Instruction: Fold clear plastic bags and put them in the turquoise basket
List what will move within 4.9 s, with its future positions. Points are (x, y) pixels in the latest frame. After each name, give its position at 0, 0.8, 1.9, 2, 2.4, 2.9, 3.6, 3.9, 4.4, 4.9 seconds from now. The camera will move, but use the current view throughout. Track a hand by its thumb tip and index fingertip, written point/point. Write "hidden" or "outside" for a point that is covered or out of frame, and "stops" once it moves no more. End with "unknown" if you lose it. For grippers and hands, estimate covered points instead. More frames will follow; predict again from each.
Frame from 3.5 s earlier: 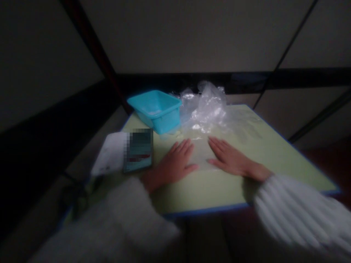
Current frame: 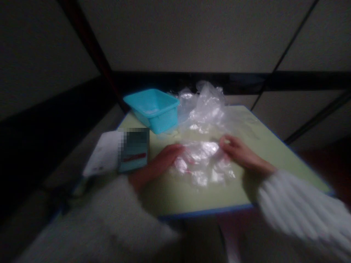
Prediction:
left hand: (187, 149)/(189, 155) (172, 146)/(165, 128) (177, 146)/(178, 136) (177, 147)/(178, 136) (177, 148)/(178, 136) (177, 147)/(178, 137) (176, 147)/(179, 137) (177, 148)/(179, 138) (177, 147)/(180, 138) (218, 176)/(208, 148)
right hand: (218, 144)/(222, 147) (227, 182)/(235, 183) (220, 181)/(206, 146) unknown

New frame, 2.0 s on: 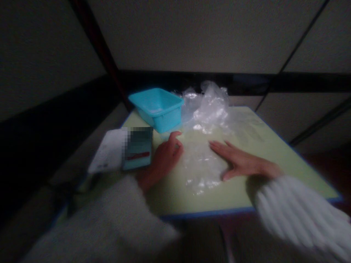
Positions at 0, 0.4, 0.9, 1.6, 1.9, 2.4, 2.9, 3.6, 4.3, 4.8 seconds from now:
left hand: (181, 146)/(182, 136) (180, 147)/(182, 136) (180, 146)/(182, 136) (180, 146)/(182, 136) (180, 147)/(183, 137) (180, 146)/(183, 137) (221, 177)/(212, 149) (208, 179)/(198, 148) (198, 186)/(203, 158) (189, 187)/(196, 161)

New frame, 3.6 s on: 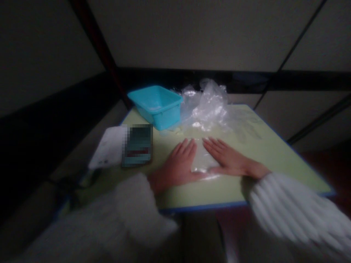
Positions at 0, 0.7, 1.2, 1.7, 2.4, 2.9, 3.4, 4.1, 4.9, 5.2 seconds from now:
left hand: (206, 176)/(197, 146) (197, 182)/(202, 155) (188, 183)/(195, 158) (182, 146)/(190, 154) (173, 139)/(177, 150) (183, 145)/(188, 155) (175, 140)/(178, 151) (174, 139)/(177, 151) (181, 143)/(184, 154) (174, 139)/(175, 151)
right hand: (208, 175)/(202, 144) (216, 178)/(203, 148) unknown

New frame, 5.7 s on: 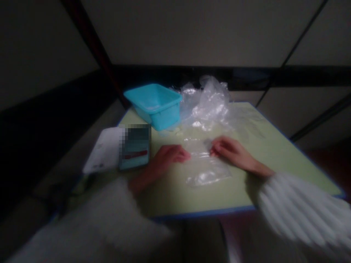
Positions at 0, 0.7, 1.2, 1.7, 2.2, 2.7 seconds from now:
right hand: (215, 148)/(214, 148) (221, 141)/(221, 141) (216, 144)/(216, 148) (215, 146)/(215, 151) (217, 144)/(216, 149) (230, 177)/(231, 183)

